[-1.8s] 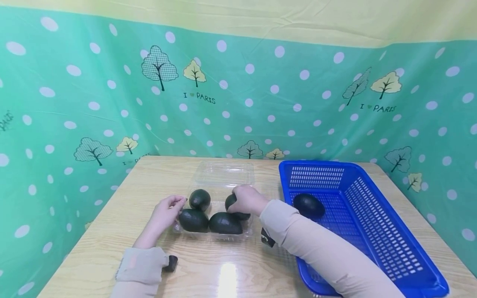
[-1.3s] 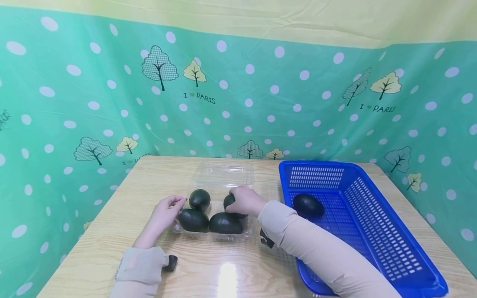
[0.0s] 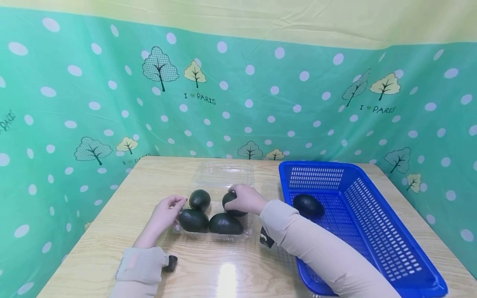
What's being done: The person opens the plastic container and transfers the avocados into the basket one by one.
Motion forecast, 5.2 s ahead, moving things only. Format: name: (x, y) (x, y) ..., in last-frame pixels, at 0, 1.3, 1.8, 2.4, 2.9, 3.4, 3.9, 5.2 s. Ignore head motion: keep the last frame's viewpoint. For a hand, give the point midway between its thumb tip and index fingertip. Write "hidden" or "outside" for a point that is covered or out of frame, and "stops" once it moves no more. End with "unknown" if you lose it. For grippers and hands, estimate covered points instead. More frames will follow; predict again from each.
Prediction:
dark green avocado: (235, 204) (239, 196) (245, 192) (254, 183) (261, 180) (273, 175) (290, 174) (316, 179)
right hand: (224, 200) (228, 188) (236, 183) (247, 174) (255, 169) (267, 166) (286, 163) (312, 170)

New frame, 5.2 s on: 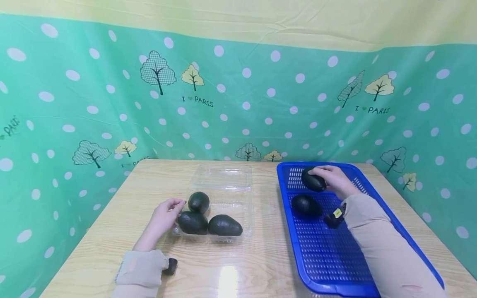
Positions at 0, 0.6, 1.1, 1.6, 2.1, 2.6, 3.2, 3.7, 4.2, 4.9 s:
dark green avocado: (314, 180) (320, 184) (324, 191) (324, 195) (324, 196) (324, 197) (324, 197) (324, 198) stops
right hand: (310, 170) (317, 174) (319, 182) (320, 187) (320, 188) (319, 189) (319, 190) (318, 191) (315, 191) (313, 189)

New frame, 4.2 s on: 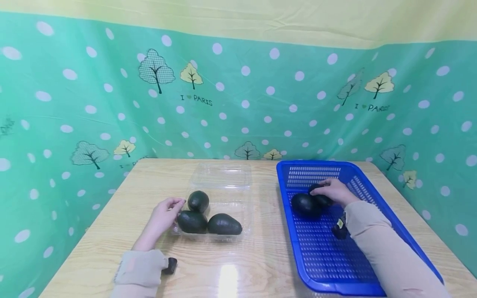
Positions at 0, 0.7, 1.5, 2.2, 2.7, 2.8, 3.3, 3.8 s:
right hand: (315, 190) (313, 187) (303, 169) (290, 162) (278, 163) (275, 163) (260, 166) (244, 174)

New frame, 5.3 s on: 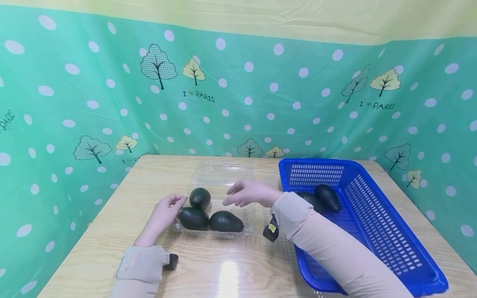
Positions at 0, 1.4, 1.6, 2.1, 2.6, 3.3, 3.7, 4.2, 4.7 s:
dark green avocado: (226, 222) (226, 222) (226, 222) (226, 222) (226, 220) (225, 215) (226, 211) (230, 204) (237, 200)
right hand: (222, 201) (217, 220) (217, 220) (216, 222) (216, 218) (213, 212) (215, 206) (220, 198) (228, 194)

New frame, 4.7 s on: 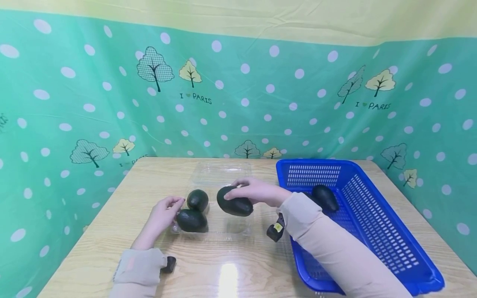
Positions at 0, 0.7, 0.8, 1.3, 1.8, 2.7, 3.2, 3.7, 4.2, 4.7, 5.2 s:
dark green avocado: (235, 201) (245, 201) (246, 200) (253, 199) (261, 197) (275, 199) (282, 199) (290, 199) (297, 201) (306, 206) (311, 213)
right hand: (225, 195) (235, 194) (236, 194) (244, 191) (252, 189) (267, 193) (274, 192) (282, 192) (289, 194) (299, 199) (303, 205)

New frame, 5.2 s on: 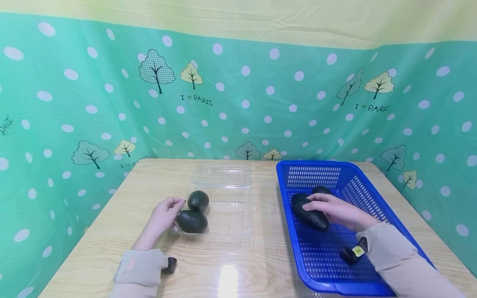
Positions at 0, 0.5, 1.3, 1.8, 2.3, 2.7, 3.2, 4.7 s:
dark green avocado: (311, 214) (313, 222) (312, 227) (312, 230) (312, 231) (312, 232) (312, 232) (313, 237)
right hand: (303, 205) (304, 214) (303, 222) (304, 224) (303, 227) (302, 229) (302, 227) (280, 181)

